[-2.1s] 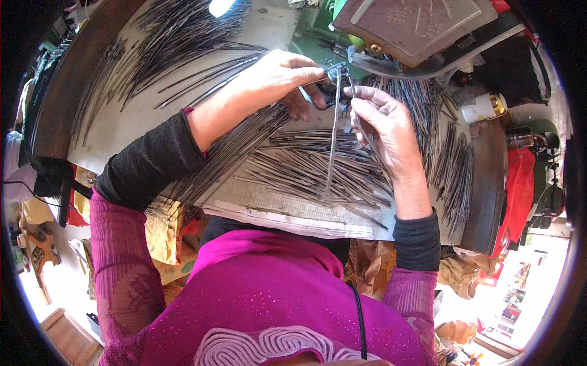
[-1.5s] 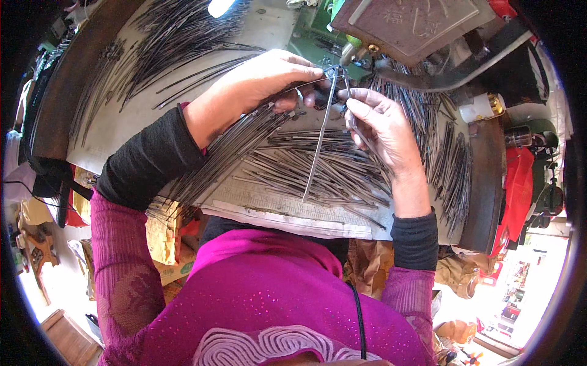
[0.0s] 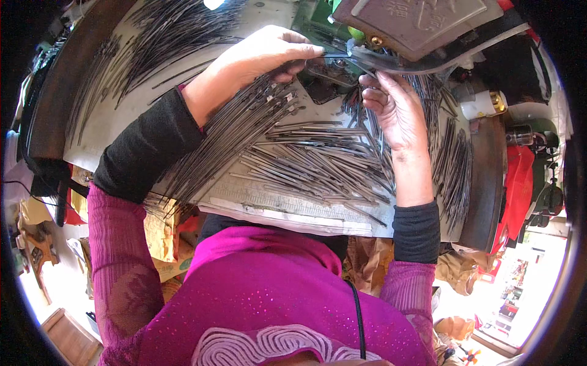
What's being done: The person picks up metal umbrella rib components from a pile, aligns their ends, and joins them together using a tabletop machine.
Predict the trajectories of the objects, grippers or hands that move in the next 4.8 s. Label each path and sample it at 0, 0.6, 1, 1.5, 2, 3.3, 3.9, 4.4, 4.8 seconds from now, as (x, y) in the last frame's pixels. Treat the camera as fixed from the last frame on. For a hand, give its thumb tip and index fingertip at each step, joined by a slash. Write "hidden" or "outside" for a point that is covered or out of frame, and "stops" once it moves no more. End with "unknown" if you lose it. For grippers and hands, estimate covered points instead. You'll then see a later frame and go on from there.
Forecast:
folding metal umbrella rib assembly: (341, 58) (340, 58) (341, 59) (349, 61) (331, 91) (339, 126) (337, 126) (338, 125) (349, 125)
left hand: (325, 54)/(317, 66) (323, 52)/(309, 65) (323, 55)/(312, 66) (329, 51)/(315, 63) (317, 104)/(306, 96) (340, 64)/(339, 62) (341, 62)/(339, 59) (338, 61)/(322, 73) (342, 66)/(334, 78)
right hand: (387, 75)/(375, 70) (384, 75)/(373, 70) (384, 75)/(373, 71) (395, 75)/(389, 67) (351, 114)/(349, 104) (341, 104)/(331, 97) (342, 98)/(330, 92) (344, 95)/(336, 92) (351, 87)/(342, 84)

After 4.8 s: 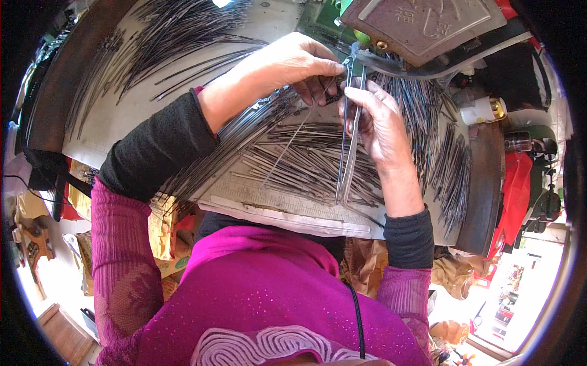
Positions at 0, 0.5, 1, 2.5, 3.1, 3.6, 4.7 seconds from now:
grooved metal umbrella strut: hidden hidden hidden hidden (309, 102) (309, 92) (312, 77)
short metal umbrella link: hidden hidden hidden (390, 126) (392, 142) (355, 100) (360, 92)
left hand: (347, 69)/(338, 80) (350, 67)/(336, 80) (356, 72)/(337, 84) (324, 126)/(321, 116) (335, 89)/(331, 91) (327, 80)/(337, 78) (341, 68)/(334, 73)
right hand: (355, 90)/(346, 87) (351, 87)/(345, 86) (352, 86)/(342, 87) (402, 141)/(404, 139) (402, 150)/(403, 147) (367, 116)/(358, 112) (369, 101)/(359, 99)

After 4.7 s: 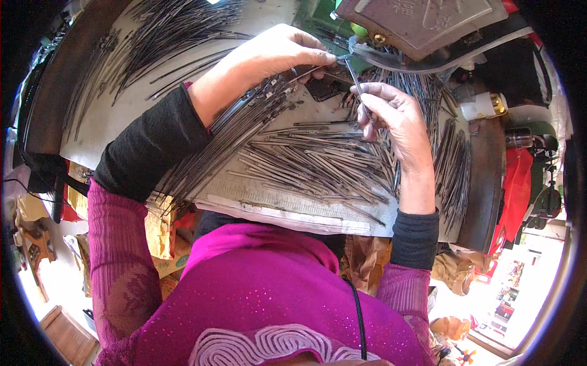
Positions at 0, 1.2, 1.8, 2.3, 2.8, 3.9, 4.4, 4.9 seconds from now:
grooved metal umbrella strut: (309, 72) (335, 107) (358, 105) (357, 104) (356, 103) (379, 126) (368, 130) (370, 123)
short metal umbrella link: (358, 87) (382, 80) (392, 82) (388, 82) (387, 83) hidden (352, 71) (352, 66)
long thin umbrella rib with hinge: hidden hidden hidden hidden (272, 32) (308, 67) (313, 63) (316, 60)
left hand: (339, 62)/(332, 68) (357, 91)/(348, 99) (242, 35)/(248, 26) (249, 31)/(251, 27) (266, 35)/(264, 29) (311, 77)/(314, 60) (315, 70)/(316, 50) (318, 67)/(321, 48)
right hand: (368, 97)/(357, 94) (396, 81)/(381, 76) (396, 81)/(382, 78) (393, 80)/(379, 79) (391, 80)/(377, 78) (388, 80)/(373, 76) (353, 81)/(345, 79) (355, 75)/(344, 75)

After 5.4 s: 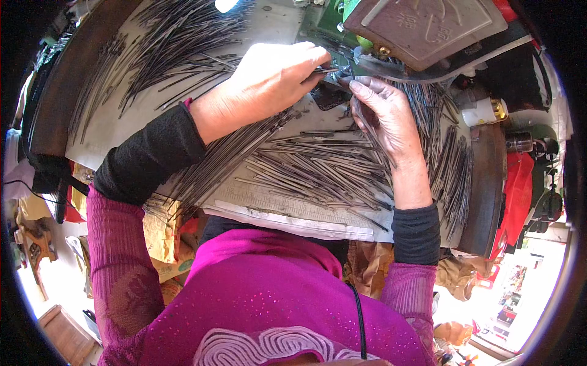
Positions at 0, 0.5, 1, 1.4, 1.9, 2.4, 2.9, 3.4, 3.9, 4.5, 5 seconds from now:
grooved metal umbrella strut: (371, 133) (370, 133) (371, 138) (372, 139) (329, 108) (343, 96) (349, 96) (353, 68) (354, 68) (354, 68) (362, 73)
short metal umbrella link: (353, 76) (354, 77) (356, 85) (354, 89) hidden hidden hidden hidden hidden hidden hidden
long thin umbrella rib with hinge: (321, 70) (303, 90) (334, 111) (337, 111) (316, 113) (304, 109) (333, 93) (336, 62) (338, 63) (338, 64) (347, 65)
left hand: (319, 77)/(324, 59) (326, 73)/(326, 63) (338, 70)/(336, 71) (338, 73)/(330, 86) (343, 82)/(329, 94) (334, 103)/(328, 94) (343, 91)/(334, 86) (335, 59)/(319, 70) (336, 59)/(319, 68) (336, 63)/(323, 69) (339, 65)/(326, 71)
right hand: (356, 85)/(347, 85) (358, 85)/(348, 85) (358, 96)/(350, 95) (354, 99)/(349, 98) (330, 133)/(321, 133) (365, 99)/(352, 97) (372, 91)/(358, 86) (391, 81)/(381, 76) (391, 81)/(383, 79) (390, 80)/(381, 80) (399, 81)/(395, 72)

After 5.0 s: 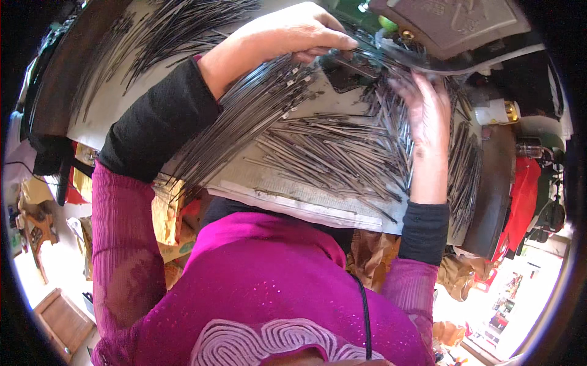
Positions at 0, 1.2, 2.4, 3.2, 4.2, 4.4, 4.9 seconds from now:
grooved metal umbrella strut: (378, 57) (358, 129) (361, 120) (371, 121) (363, 118) (359, 117) (358, 120)
long thin umbrella rib with hinge: (362, 48) (354, 101) (362, 92) (366, 103) (358, 104) stops
left hand: (355, 46)/(341, 53) (328, 63)/(322, 62) (358, 52)/(361, 45) (369, 57)/(359, 68) (367, 57)/(354, 67) stops
right hand: (415, 69)/(411, 60) (353, 115)/(349, 100) (362, 99)/(356, 87) (371, 82)/(366, 75) (368, 79)/(358, 71) stops

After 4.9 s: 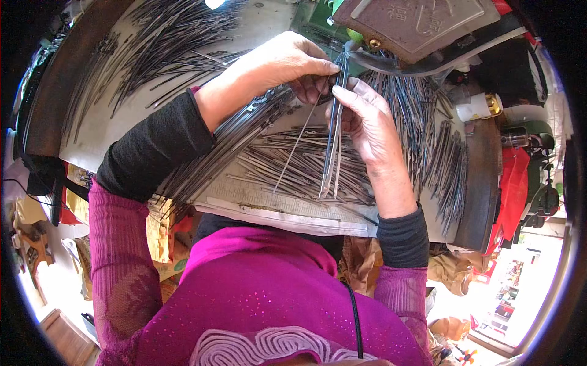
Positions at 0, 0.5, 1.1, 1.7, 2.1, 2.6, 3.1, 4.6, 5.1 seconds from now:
grooved metal umbrella strut: (338, 130) (388, 126) hidden hidden hidden hidden hidden hidden hidden
long thin umbrella rib with hinge: (333, 114) (379, 122) hidden hidden hidden hidden hidden hidden hidden
grooved metal umbrella strut: hidden hidden (337, 121) (309, 92) (307, 85) (307, 75) (304, 73) (356, 115) (339, 112)
short metal umbrella link: hidden hidden hidden (365, 102) (349, 100) (353, 93) (353, 90) (380, 81) (366, 82)
long thin umbrella rib with hinge: hidden hidden hidden hidden hidden hidden hidden (238, 53) (176, 78)
left hand: (340, 69)/(328, 81) (339, 89)/(322, 94) (328, 120)/(329, 107) (320, 93)/(317, 85) (326, 81)/(320, 77) (327, 74)/(320, 70) (317, 74)/(328, 70) (252, 53)/(247, 46) (316, 62)/(315, 47)
right hand: (342, 89)/(334, 83) (388, 101)/(377, 96) (377, 116)/(383, 115) (369, 118)/(370, 117) (354, 109)/(352, 109) (358, 95)/(354, 96) (360, 93)/(355, 91) (385, 83)/(373, 78) (369, 82)/(359, 81)

